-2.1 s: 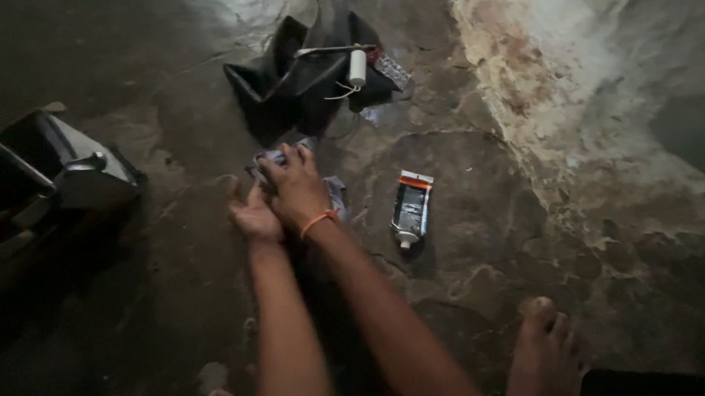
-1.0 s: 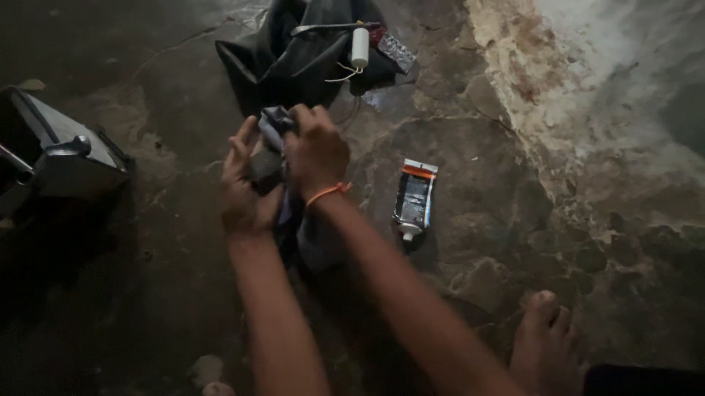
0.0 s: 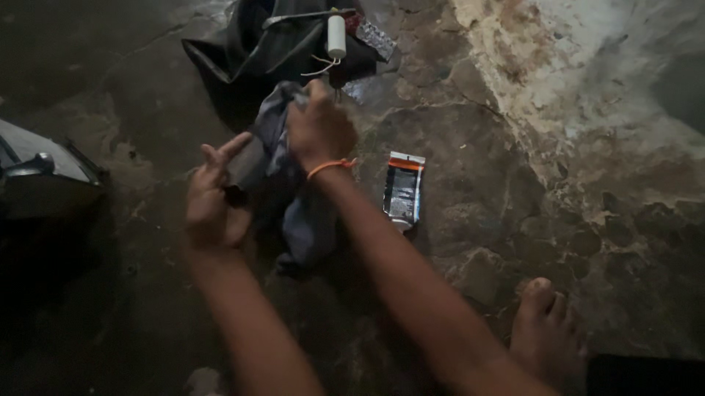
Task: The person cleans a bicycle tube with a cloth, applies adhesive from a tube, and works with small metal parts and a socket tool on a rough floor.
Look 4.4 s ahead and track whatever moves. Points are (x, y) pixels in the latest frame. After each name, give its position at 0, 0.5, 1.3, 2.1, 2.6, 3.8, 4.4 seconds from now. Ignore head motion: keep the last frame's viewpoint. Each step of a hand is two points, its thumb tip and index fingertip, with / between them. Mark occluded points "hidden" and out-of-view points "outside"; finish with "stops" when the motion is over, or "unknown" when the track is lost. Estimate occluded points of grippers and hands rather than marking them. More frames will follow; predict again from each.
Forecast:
grey-blue cloth: (295, 187) (277, 162) (270, 197) (266, 214) (300, 185) (338, 171) (326, 186)
dark sandpaper strip: (247, 167) (224, 161) (196, 154) (190, 139) hidden (116, 248) (116, 248)
small thin black pin: hidden hidden hidden hidden (228, 161) hidden (257, 140)
left hand: (198, 144)/(247, 131) (187, 132)/(221, 116) (185, 142)/(211, 139) (151, 135)/(203, 138) (53, 199)/(43, 222) (248, 157)/(231, 141) (247, 140)/(246, 132)
right hand: (294, 102)/(308, 94) (233, 133)/(227, 119) (277, 100)/(261, 114) (237, 164)/(227, 159) (308, 98)/(302, 97) (375, 92)/(378, 104) (321, 102)/(320, 107)

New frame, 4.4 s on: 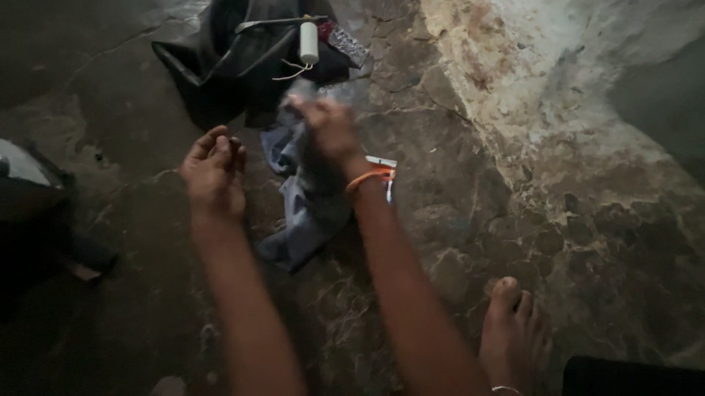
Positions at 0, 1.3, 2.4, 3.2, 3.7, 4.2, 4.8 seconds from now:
grey-blue cloth: (306, 187) (269, 195) (276, 204) (269, 211) (271, 222) (272, 224) (269, 230)
small thin black pin: (233, 141) (212, 117) hidden (100, 130) hidden hidden hidden
left hand: (224, 141)/(223, 133) (217, 133)/(213, 113) (247, 146)/(250, 141) (117, 139)/(124, 144) outside outside (158, 70)/(69, 29)
right hand: (299, 103)/(299, 107) (285, 117)/(273, 124) (269, 113)/(256, 125) (290, 112)/(279, 130) (287, 123)/(281, 142) (275, 127)/(276, 148) (262, 135)/(278, 163)

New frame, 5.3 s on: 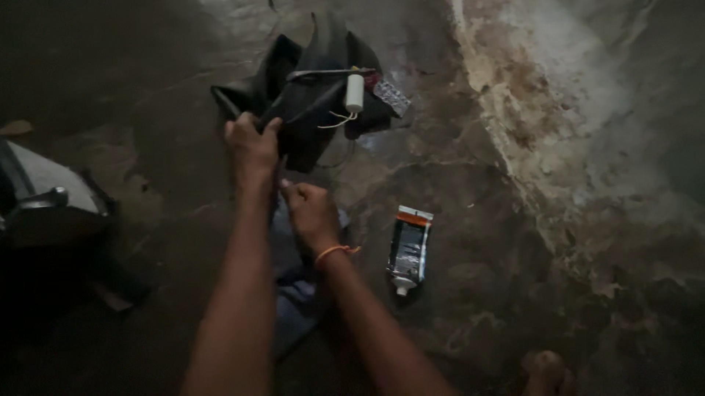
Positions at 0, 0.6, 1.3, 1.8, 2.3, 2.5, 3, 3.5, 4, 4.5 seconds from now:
grey-blue cloth: (295, 270) (271, 222) (264, 249) (259, 221) (262, 226) (259, 224) (260, 239) (268, 258) (302, 294) (291, 292)
white cylindrical capacitor with wires: (355, 92) (355, 92) (368, 102) (376, 165) stops
metal tyre lever: (329, 73) (329, 73) (329, 73) (321, 84) (347, 121) (357, 134) (382, 166) (405, 196) stops
red and silver glue tube with yellow cap: (389, 95) (389, 95) (389, 95) (389, 95) (389, 95) (389, 95) (387, 111) (412, 184) (421, 171) (421, 171)
left hand: (277, 119)/(254, 125) (362, 155)/(363, 126) (397, 134)/(384, 122) (378, 109)/(363, 79) (392, 106)/(383, 98) (423, 151)/(426, 88) (397, 142)/(392, 120) (395, 185)/(384, 150) (363, 142)/(315, 74) (342, 133)/(298, 84)
right hand: (284, 181)/(292, 203) (296, 207)/(302, 214) (534, 380)/(551, 372) (536, 375)/(548, 367) (536, 375)/(549, 364) (533, 375)/(550, 364) (525, 379)/(546, 354) (536, 370)/(548, 368) (534, 369)/(550, 357) (536, 369)/(551, 371)

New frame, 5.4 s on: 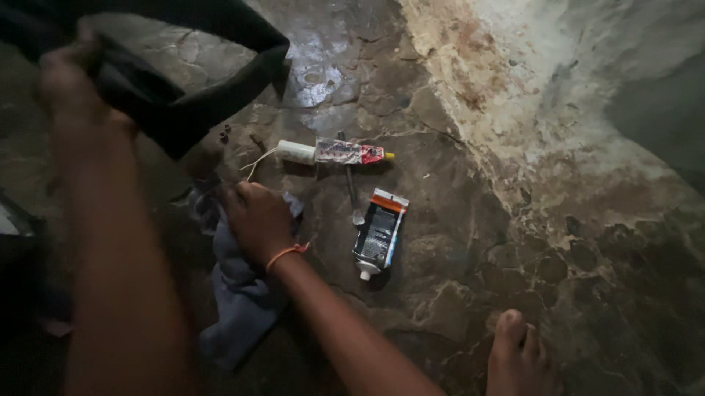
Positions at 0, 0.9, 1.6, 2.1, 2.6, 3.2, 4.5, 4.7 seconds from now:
grey-blue cloth: (237, 280) (242, 280) (256, 289) (252, 305) (233, 313) (254, 328) (223, 307) (228, 308)
black rubber inner tube: (154, 72) (175, 60) (195, 86) (199, 107) (179, 88) (168, 84) stops
white cylindrical capacitor with wires: (295, 153) (295, 153) (295, 153) (295, 153) (295, 153) (295, 153) (323, 210) (331, 207)
left hand: (88, 43)/(87, 30) (171, 71)/(159, 63) (255, 135)/(238, 123) (282, 166)/(275, 168) (221, 131)/(180, 109) (263, 137)/(220, 119) (326, 212)/(318, 185) (307, 195)/(307, 186)
right hand: (224, 190)/(237, 203) (220, 187)/(233, 200) (238, 203)/(242, 203) (245, 220)/(249, 216) (202, 231)/(220, 236) (219, 243)/(227, 234) (470, 337)/(475, 329) (510, 375)/(515, 365)

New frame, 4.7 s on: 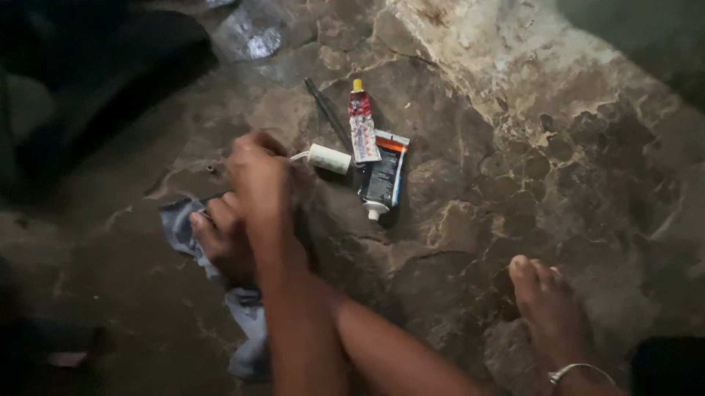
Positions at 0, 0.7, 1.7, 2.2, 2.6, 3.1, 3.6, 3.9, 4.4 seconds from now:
grey-blue cloth: (237, 291) (224, 289) (244, 282) (255, 285) (269, 303) (279, 315) (273, 303) (259, 303) (251, 273)
white cylindrical capacitor with wires: (329, 158) (298, 115) (183, 254) (164, 289) (182, 279) (188, 299) (172, 286) (163, 277) (224, 253)
left hand: (286, 158)/(283, 148) (248, 151)/(239, 152) (172, 266)/(176, 250) (168, 244)/(195, 250) (141, 240)/(168, 224) (124, 255)/(165, 245) (151, 242)/(178, 236) (112, 238)/(169, 244) (179, 227)/(206, 250)
right hand: (517, 274)/(519, 265) (467, 240)/(473, 236) (195, 191)/(174, 192) (200, 209)/(190, 202) (159, 250)/(139, 244) (165, 230)/(185, 234) (193, 251)/(171, 239) (175, 276)/(149, 241) (224, 172)/(222, 197)

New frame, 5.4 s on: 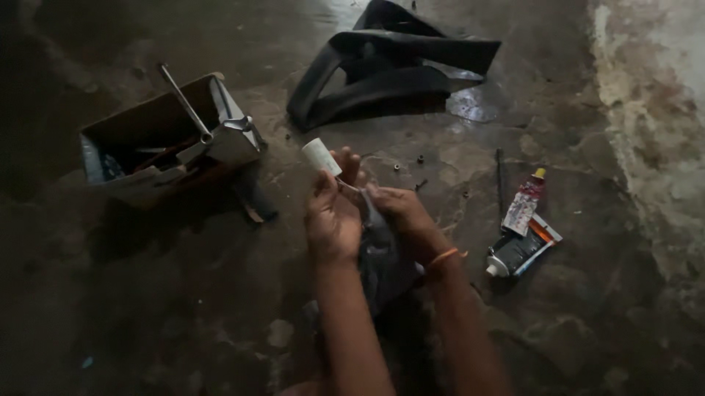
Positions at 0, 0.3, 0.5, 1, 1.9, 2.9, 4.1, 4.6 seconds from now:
grey-blue cloth: (380, 255) (375, 257) (373, 269) (370, 278) (340, 285) (394, 246) (378, 245) (378, 243)
dark sandpaper strip: (254, 204) (254, 204) (254, 204) (254, 204) (352, 164) (355, 168) hidden hidden
white cylindrical capacitor with wires: (322, 157) (286, 194) (213, 191) (135, 162) (142, 159) stops
left hand: (326, 174)/(333, 155) (301, 181)/(295, 172) (224, 175)/(220, 172) (176, 146)/(169, 160) (389, 168)/(361, 169) (353, 164)/(380, 162) (216, 182)/(173, 205) (218, 203)/(198, 201)
right hand: (372, 187)/(364, 202) (385, 187)/(394, 195) (400, 194)/(413, 200) (404, 196)/(415, 206) (398, 195)/(409, 202) (380, 189)/(373, 160) (365, 209)/(354, 204) (367, 205)/(367, 193)

